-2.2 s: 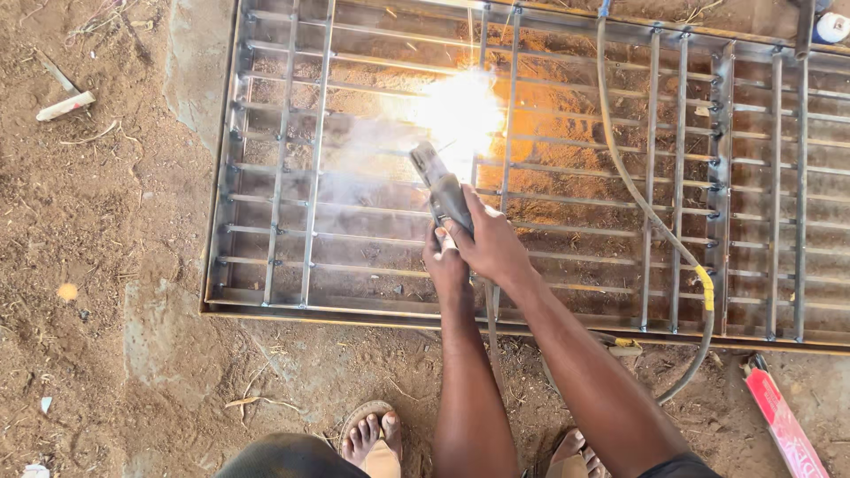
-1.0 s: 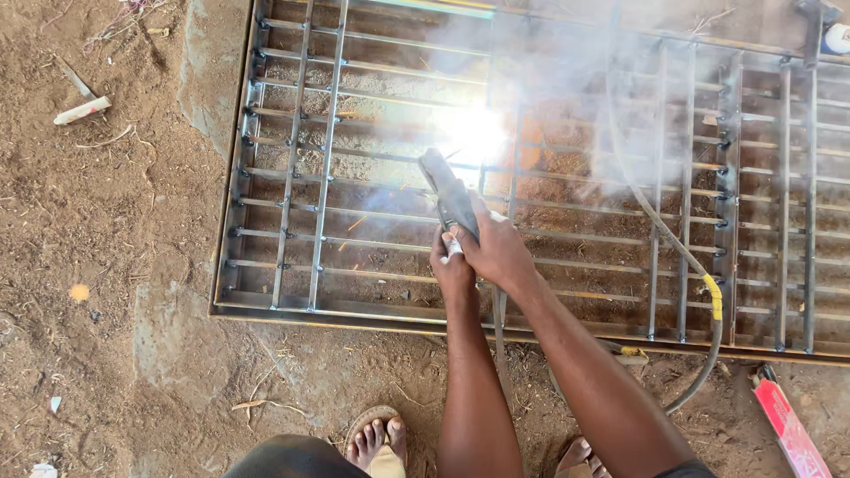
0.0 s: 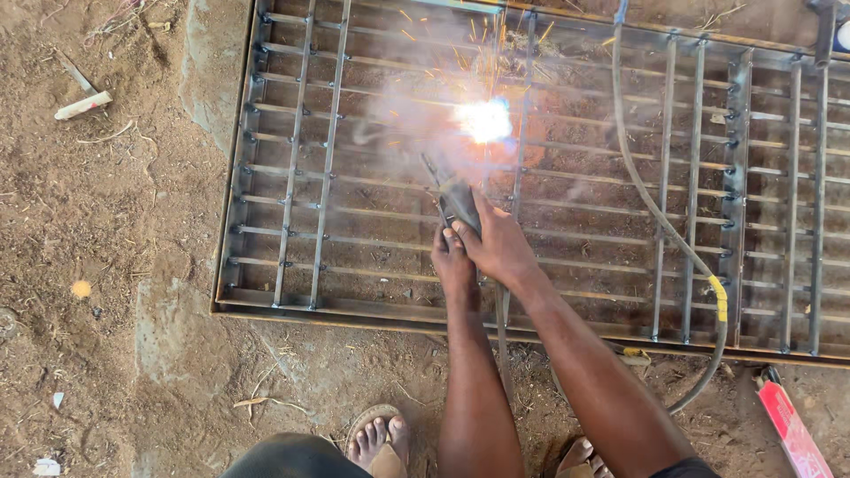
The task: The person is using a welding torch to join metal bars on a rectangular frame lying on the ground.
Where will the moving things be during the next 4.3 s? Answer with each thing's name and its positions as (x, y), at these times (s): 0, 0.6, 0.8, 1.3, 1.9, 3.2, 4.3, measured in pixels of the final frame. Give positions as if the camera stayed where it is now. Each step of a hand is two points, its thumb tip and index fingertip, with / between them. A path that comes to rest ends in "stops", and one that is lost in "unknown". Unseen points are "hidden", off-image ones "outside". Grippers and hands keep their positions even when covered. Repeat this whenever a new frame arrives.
welding torch (electrode holder with cable): (456, 197) (528, 169) (572, 159) (578, 160) (571, 162) (568, 168) (562, 168)
left hand: (449, 226)/(462, 217) (501, 218)/(491, 196) (555, 194)/(542, 168) (554, 181)/(547, 162) (547, 183)/(543, 163) stops
right hand: (456, 224)/(473, 185) (522, 206)/(535, 183) (563, 191)/(557, 184) (555, 175)/(549, 176) (548, 175)/(545, 178) (544, 183)/(537, 182) (537, 182)/(541, 185)

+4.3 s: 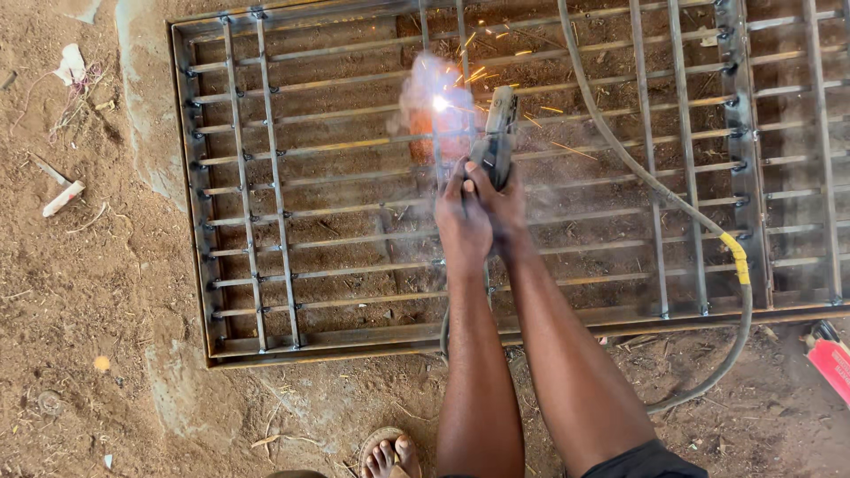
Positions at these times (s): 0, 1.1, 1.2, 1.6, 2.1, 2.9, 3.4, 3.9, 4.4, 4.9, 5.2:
welding torch (electrode holder with cable): (494, 146) (519, 155) (519, 159) (514, 147) (498, 145) (513, 140) stops
left hand: (467, 177)/(464, 155) (492, 184)/(487, 162) (499, 190)/(492, 169) (489, 205)/(473, 185) (494, 213)/(461, 196) (511, 193)/(467, 176) stops
right hand: (472, 168)/(491, 165) (504, 173)/(508, 176) (506, 169)/(500, 178) (492, 168)/(503, 168) (471, 184)/(513, 158) (484, 160)/(505, 152) (482, 166)/(495, 161) (486, 163)/(499, 163) (488, 163)/(503, 164) (489, 159)/(506, 159) (487, 160)/(499, 159)

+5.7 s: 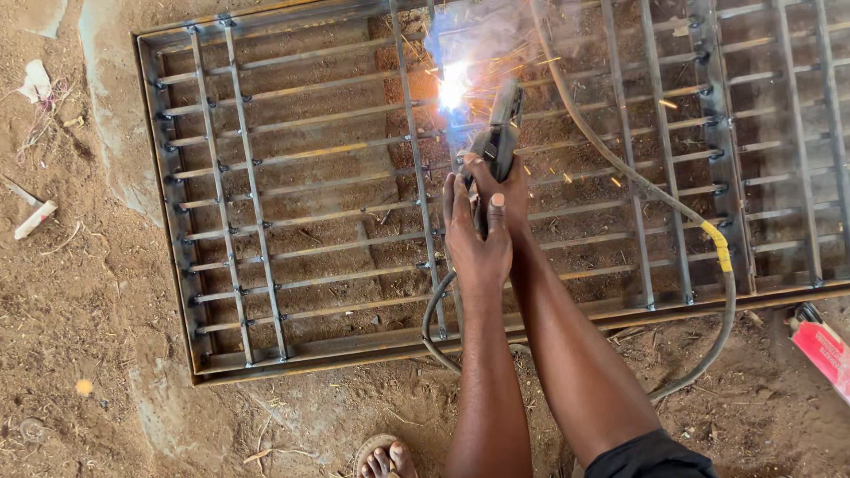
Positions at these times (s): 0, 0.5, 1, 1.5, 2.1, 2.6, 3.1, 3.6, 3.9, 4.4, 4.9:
welding torch (electrode holder with cable): (498, 141) (497, 139) (456, 123) (433, 168) (464, 146) (466, 142) (466, 139) (468, 136) stops
left hand: (499, 196)/(458, 178) (497, 198)/(454, 182) (469, 187)/(432, 177) (474, 201)/(447, 183) (495, 184)/(464, 177) (499, 180)/(468, 169) (500, 175)/(473, 178) (500, 174)/(470, 175) (500, 171)/(478, 168) (501, 169)/(482, 166) (505, 166)/(476, 172)
right hand: (471, 158)/(487, 157) (469, 160)/(492, 155) (463, 161)/(481, 125) (476, 204)/(446, 145) (504, 187)/(489, 132) (502, 182)/(488, 124) (507, 180)/(491, 126) (499, 175)/(499, 124) stops

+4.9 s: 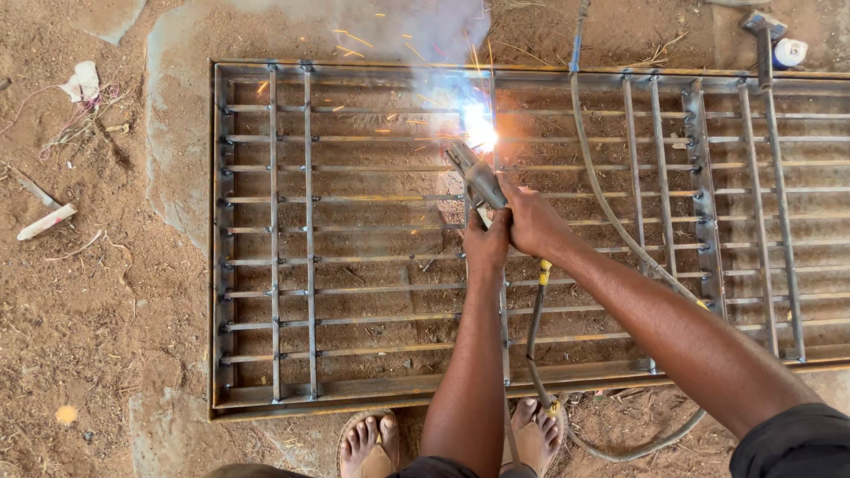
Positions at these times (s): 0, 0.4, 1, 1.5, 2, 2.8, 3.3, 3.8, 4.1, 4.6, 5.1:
welding torch (electrode holder with cable): (479, 179) (480, 178) (480, 181) (480, 182) (455, 187) (454, 182) (455, 181) (454, 181) (452, 182) (449, 184) (473, 169)
left hand: (506, 210)/(470, 215) (506, 211)/(470, 214) (505, 211)/(477, 211) (506, 212)/(473, 213) (482, 214)/(458, 211) (481, 211)/(448, 216) (481, 210)/(451, 214) (479, 212)/(447, 218) (478, 211)/(445, 218) (476, 212)/(445, 216) (488, 217)/(448, 195)
right hand: (501, 213)/(503, 171) (506, 214)/(504, 169) (501, 213)/(498, 179) (503, 216)/(504, 175) (476, 218)/(478, 174) (485, 214)/(476, 171) (485, 216)/(478, 171) (483, 216)/(477, 173) (481, 216)/(475, 174) (478, 216)/(471, 176) (478, 204)/(484, 178)

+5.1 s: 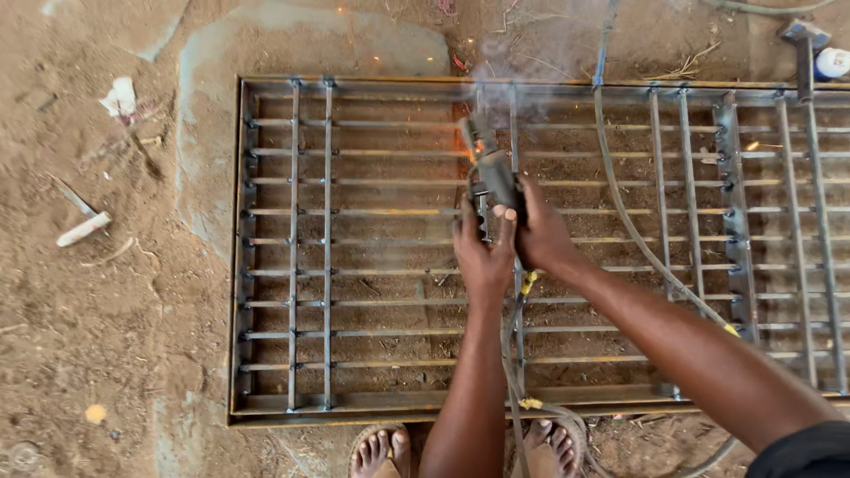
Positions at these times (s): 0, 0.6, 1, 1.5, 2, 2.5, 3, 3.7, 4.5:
welding torch (electrode holder with cable): (493, 173) (530, 156) (529, 158) (528, 159) (528, 157) (524, 157) (524, 157) (547, 161) (538, 162)
left hand: (507, 222)/(468, 199) (536, 206)/(502, 174) (534, 206)/(502, 172) (532, 209)/(501, 173) (532, 209)/(503, 172) (531, 207)/(498, 174) (532, 208)/(501, 172) (549, 213)/(518, 176) (538, 218)/(513, 178)
right hand: (497, 208)/(504, 182) (537, 170)/(522, 172) (537, 170)/(522, 172) (531, 172)/(516, 179) (531, 173)/(515, 169) (528, 170)/(511, 173) (529, 171)/(513, 170) (550, 174)/(533, 179) (541, 175)/(524, 182)

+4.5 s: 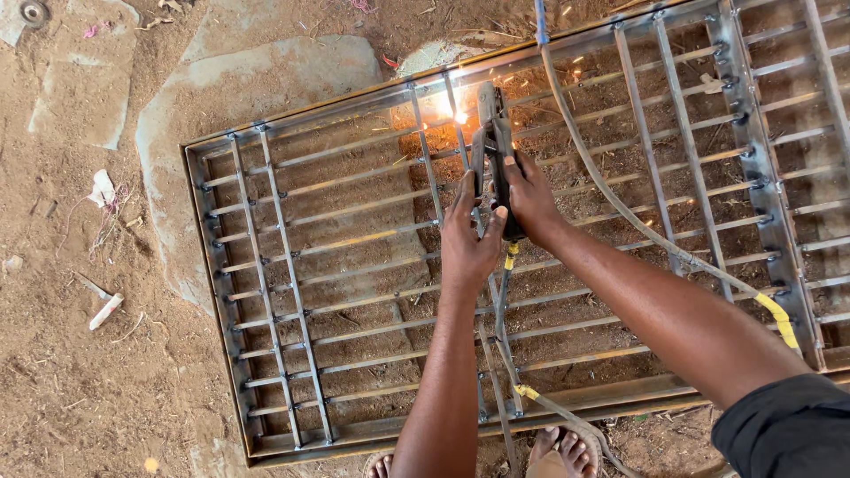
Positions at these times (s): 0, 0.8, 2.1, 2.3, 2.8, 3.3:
welding torch (electrode holder with cable): (497, 147) (497, 149) (495, 149) (495, 149) (496, 150) (514, 136)
left hand: (502, 216)/(467, 176) (504, 212)/(467, 173) (504, 213)/(468, 175) (505, 212)/(466, 176) (501, 216)/(466, 178) (507, 222)/(479, 189)
right hand: (507, 161)/(495, 170) (505, 159)/(495, 167) (507, 159)/(493, 168) (506, 158)/(495, 171) (507, 161)/(495, 168) (513, 169)/(525, 142)

